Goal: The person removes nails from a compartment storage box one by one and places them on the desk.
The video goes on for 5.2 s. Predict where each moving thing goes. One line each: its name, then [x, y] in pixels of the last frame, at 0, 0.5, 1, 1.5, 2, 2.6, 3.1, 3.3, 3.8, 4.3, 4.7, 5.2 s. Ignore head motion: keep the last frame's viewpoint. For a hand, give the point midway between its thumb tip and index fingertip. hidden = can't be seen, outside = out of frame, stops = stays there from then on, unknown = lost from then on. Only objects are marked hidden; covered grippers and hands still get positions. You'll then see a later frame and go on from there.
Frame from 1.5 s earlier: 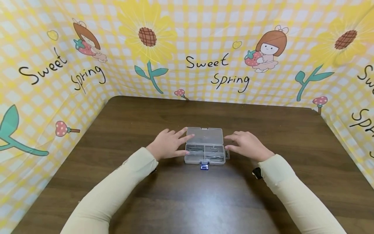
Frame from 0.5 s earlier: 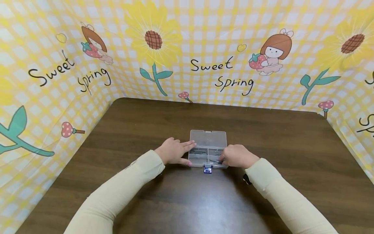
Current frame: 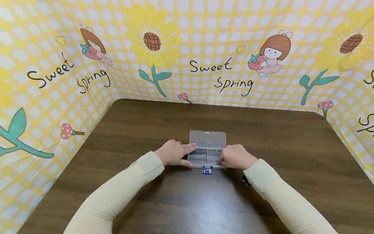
silver metal nail: hidden [223, 151] [250, 140] [265, 135] [258, 142] [256, 149] [255, 153] stops
right hand: [219, 162] [224, 152] [248, 144] [262, 140] [256, 146] [253, 152] [254, 156] [253, 157] [252, 157] [239, 148] [221, 150] [214, 157]

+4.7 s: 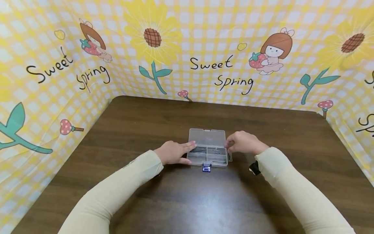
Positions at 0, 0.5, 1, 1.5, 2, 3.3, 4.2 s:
right hand: [221, 148] [214, 155] [213, 160] [212, 160] [214, 161] [215, 159] [222, 154]

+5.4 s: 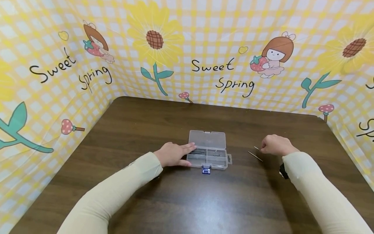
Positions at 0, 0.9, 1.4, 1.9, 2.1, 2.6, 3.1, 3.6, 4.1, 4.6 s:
right hand: [257, 151] [255, 152] [254, 153] [236, 148] [225, 150] [215, 160] stops

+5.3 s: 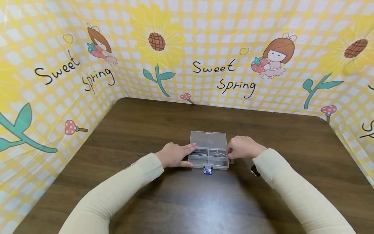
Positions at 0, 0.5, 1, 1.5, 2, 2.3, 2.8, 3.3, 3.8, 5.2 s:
silver metal nail: [223, 153] [248, 149] [258, 147] [264, 144] [263, 148] [262, 150] [262, 152] stops
right hand: [225, 155] [246, 152] [257, 149] [265, 147] [262, 150] stops

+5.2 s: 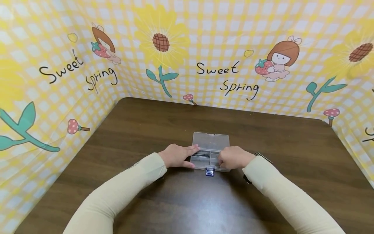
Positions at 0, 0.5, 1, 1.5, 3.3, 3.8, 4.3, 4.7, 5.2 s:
silver metal nail: hidden [235, 149] [260, 144] [268, 144] [267, 156] stops
right hand: [218, 164] [233, 152] [256, 147] [265, 147] [265, 158] [226, 142] [200, 153] stops

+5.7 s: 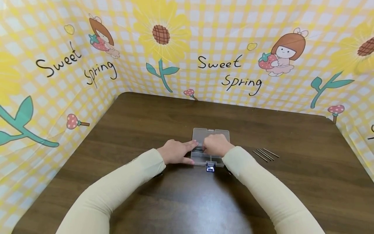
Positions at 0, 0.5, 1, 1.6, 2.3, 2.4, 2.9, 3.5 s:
silver metal nail: hidden hidden [218, 144] [269, 144] [282, 162] [281, 165] [279, 168] [280, 168]
right hand: [200, 152] [198, 151] [217, 145] [266, 146] [279, 165] [279, 167] [278, 171] [263, 155]

